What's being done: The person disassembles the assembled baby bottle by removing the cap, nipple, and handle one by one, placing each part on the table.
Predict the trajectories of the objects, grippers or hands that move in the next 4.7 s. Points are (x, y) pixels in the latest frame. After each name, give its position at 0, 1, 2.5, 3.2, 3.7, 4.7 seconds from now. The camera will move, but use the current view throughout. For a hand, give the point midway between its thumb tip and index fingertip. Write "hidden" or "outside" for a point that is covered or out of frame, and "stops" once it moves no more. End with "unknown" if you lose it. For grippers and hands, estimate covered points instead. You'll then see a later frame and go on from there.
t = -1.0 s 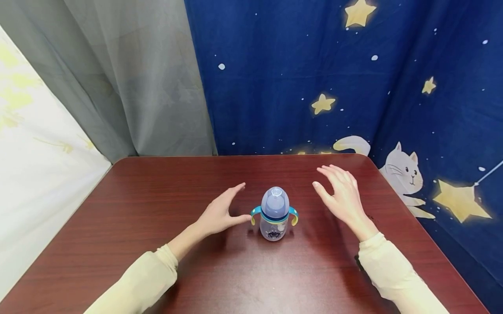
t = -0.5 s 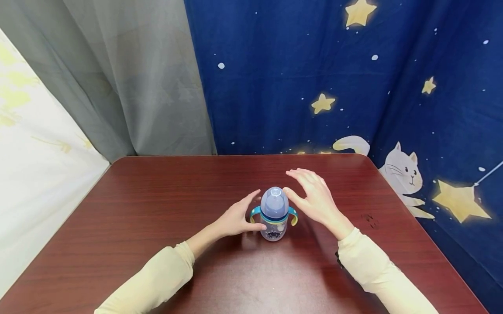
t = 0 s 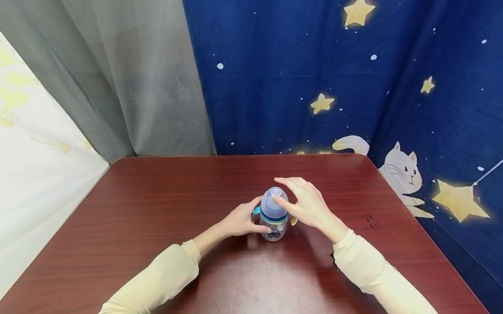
clear baby bottle with blue handles: (273, 226) (269, 225) (257, 220) (257, 228) (240, 230) (240, 218)
translucent dome cap: (274, 201) (279, 198) (297, 216) (297, 222) (329, 195) (339, 181)
nipple with blue collar and straw: (273, 210) (275, 208) (283, 217) (283, 223) (268, 223) (268, 211)
left hand: (266, 214) (265, 217) (256, 225) (260, 232) (244, 229) (242, 221)
right hand: (270, 190) (268, 198) (281, 217) (282, 223) (308, 199) (324, 182)

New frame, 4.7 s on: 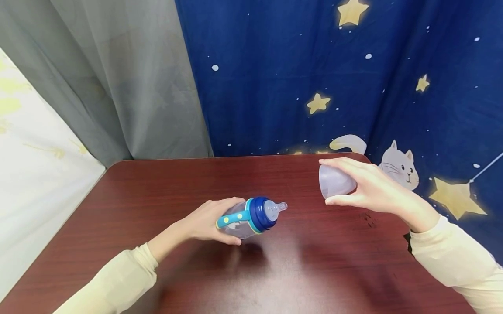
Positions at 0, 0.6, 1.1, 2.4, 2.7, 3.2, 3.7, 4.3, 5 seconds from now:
translucent dome cap: (336, 181) (351, 178) (351, 187) (352, 205) (350, 208) (350, 211) (349, 215) (348, 216) (347, 218)
right hand: (320, 183) (337, 180) (338, 189) (342, 206) (342, 208) (341, 212) (341, 216) (339, 218) (333, 196)

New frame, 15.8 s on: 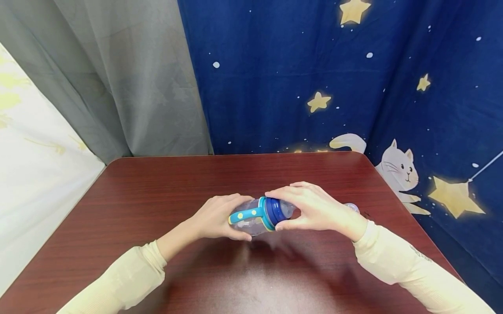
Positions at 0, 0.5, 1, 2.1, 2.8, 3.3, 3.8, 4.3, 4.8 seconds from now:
nipple with blue collar and straw: (277, 210) (278, 212) (278, 212) hidden (288, 198) (292, 192) (298, 184) (302, 181) (312, 175)

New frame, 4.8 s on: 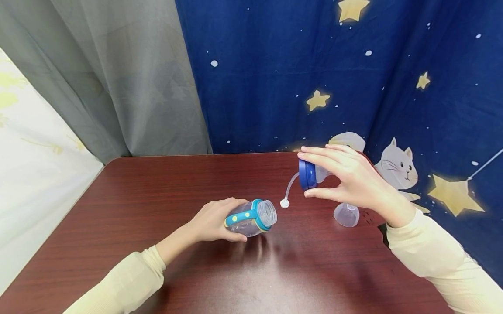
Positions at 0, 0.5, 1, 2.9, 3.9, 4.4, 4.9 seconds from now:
nipple with blue collar and straw: (310, 174) (318, 173) (323, 177) (328, 200) (333, 210) (338, 214) (340, 220)
right hand: (299, 177) (307, 177) (312, 180) (319, 202) (324, 212) (329, 216) (331, 222)

